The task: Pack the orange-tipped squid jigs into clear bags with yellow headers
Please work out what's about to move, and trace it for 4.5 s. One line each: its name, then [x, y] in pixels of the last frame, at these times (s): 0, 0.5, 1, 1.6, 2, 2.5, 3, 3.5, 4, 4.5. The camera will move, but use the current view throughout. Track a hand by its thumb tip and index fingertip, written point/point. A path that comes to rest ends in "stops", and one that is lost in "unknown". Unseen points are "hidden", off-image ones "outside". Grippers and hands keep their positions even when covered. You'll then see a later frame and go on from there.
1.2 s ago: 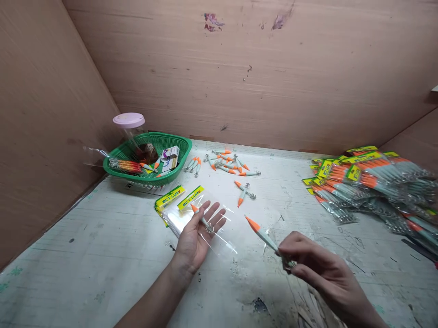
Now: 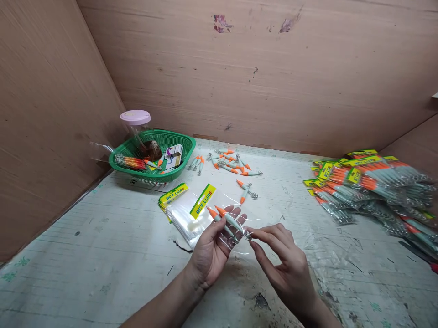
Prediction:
clear bag with yellow header: [220, 221] [222, 227] [214, 222] [198, 215] [198, 215] [203, 215] [214, 221] [215, 222] [217, 225] [206, 216]
orange-tipped squid jig: [221, 224] [223, 230] [212, 223] [194, 214] [195, 212] [198, 213] [211, 223] [214, 224] [215, 229] [203, 218]
orange-tipped squid jig: [232, 220] [230, 224] [216, 219] [197, 208] [198, 208] [201, 208] [215, 218] [218, 219] [220, 223] [206, 212]
orange-tipped squid jig: [244, 194] [244, 194] [244, 194] [235, 219] [235, 220] [262, 224] [229, 219] [230, 213] [225, 218] [209, 207]
left hand: [226, 217]/[230, 208] [220, 214]/[229, 206] [214, 208]/[216, 200] [196, 200]/[200, 191] [197, 199]/[199, 193] [199, 200]/[203, 193] [214, 207]/[217, 199] [216, 210]/[220, 201] [220, 214]/[224, 205] [203, 202]/[207, 193]
right hand: [255, 243]/[246, 231] [251, 239]/[243, 228] [256, 195]/[249, 194] [240, 218]/[235, 216] [253, 231]/[242, 225] [283, 245]/[270, 234] [249, 241]/[241, 237] [251, 242]/[235, 228] [250, 241]/[237, 227] [256, 227]/[252, 225]

